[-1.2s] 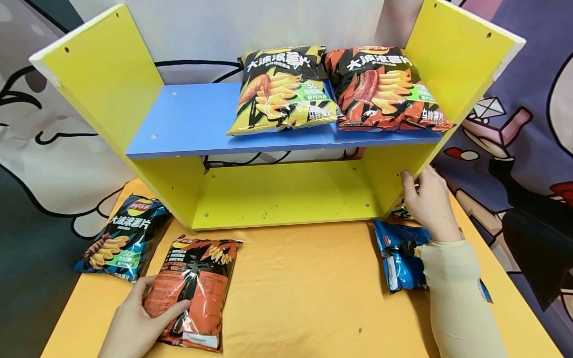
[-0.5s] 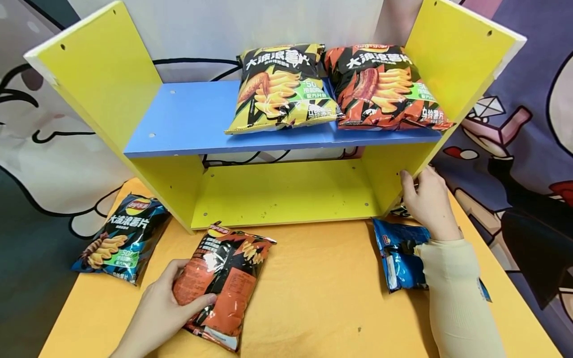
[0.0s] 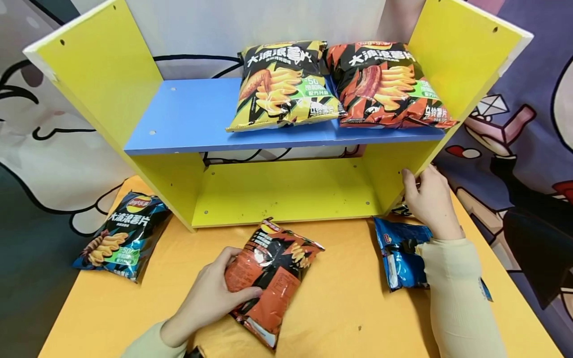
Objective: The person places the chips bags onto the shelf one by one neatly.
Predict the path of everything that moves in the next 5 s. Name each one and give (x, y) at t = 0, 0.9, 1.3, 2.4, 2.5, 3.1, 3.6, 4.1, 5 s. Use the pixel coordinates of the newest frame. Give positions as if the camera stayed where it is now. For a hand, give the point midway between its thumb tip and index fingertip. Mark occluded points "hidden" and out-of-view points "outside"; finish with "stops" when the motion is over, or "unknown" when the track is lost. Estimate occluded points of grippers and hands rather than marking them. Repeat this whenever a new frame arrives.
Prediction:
red and black chips bag: (270, 278) (291, 278) (291, 279) (288, 278) (288, 279) (289, 278) (290, 277) (289, 275) (298, 267)
left hand: (253, 271) (275, 268) (278, 271) (296, 295) (298, 293) (298, 299) (298, 296) (297, 293) (288, 280)

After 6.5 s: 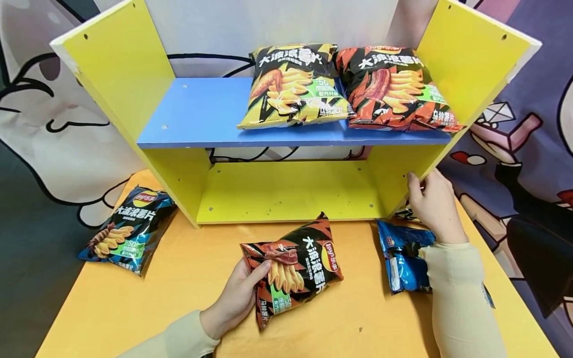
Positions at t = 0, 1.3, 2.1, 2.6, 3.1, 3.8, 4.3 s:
red and black chips bag: (294, 267) (286, 277) (287, 277) (285, 278) (286, 277) (286, 277) (282, 270)
left hand: (271, 256) (271, 256) (287, 265) (285, 266) (283, 264) (282, 264) (276, 262)

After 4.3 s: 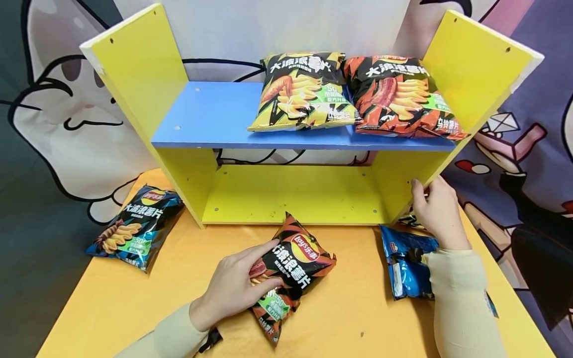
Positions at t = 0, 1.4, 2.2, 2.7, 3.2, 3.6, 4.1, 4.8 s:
red and black chips bag: (286, 271) (208, 180) (185, 91) (197, 75) (207, 81) (213, 91) stops
left hand: (280, 262) (182, 179) (155, 80) (172, 49) (186, 51) (201, 72) (202, 82) (193, 94)

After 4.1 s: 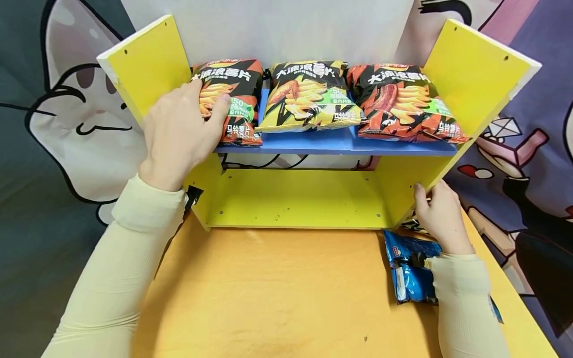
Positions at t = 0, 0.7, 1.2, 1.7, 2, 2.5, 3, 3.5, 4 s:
left hand: (211, 88) (202, 99) (154, 129) (136, 169) (134, 186) (135, 202) (139, 208) (139, 210) (134, 214)

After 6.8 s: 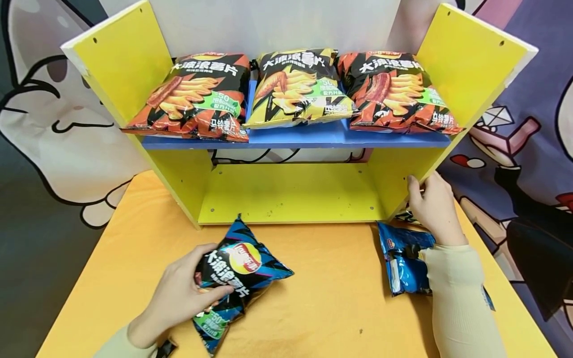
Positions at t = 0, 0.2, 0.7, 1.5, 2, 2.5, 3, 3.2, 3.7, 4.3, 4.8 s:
blue and black chips bag: (230, 279) (254, 279) (288, 259) (286, 261) (286, 263) (286, 264) (286, 264) (285, 264) (288, 264) (287, 262) (278, 246)
left hand: (226, 269) (250, 266) (282, 246) (278, 244) (280, 245) (262, 261) (263, 264) (264, 262) (267, 264) (268, 260) (257, 247)

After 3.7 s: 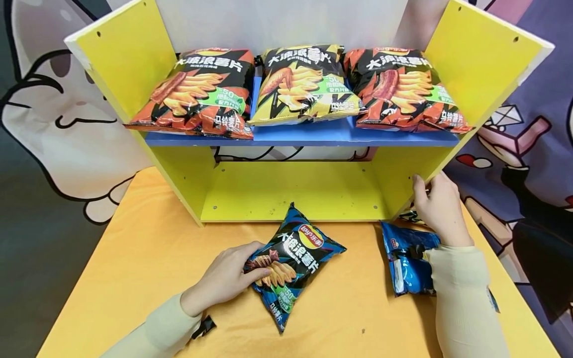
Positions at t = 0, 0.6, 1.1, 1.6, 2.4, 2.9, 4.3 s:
blue and black chips bag: (291, 263) (290, 261) (281, 245) (260, 215) (248, 198) (246, 198) (233, 184)
left hand: (270, 262) (271, 259) (260, 245) (237, 218) (223, 201) (231, 205) (250, 202)

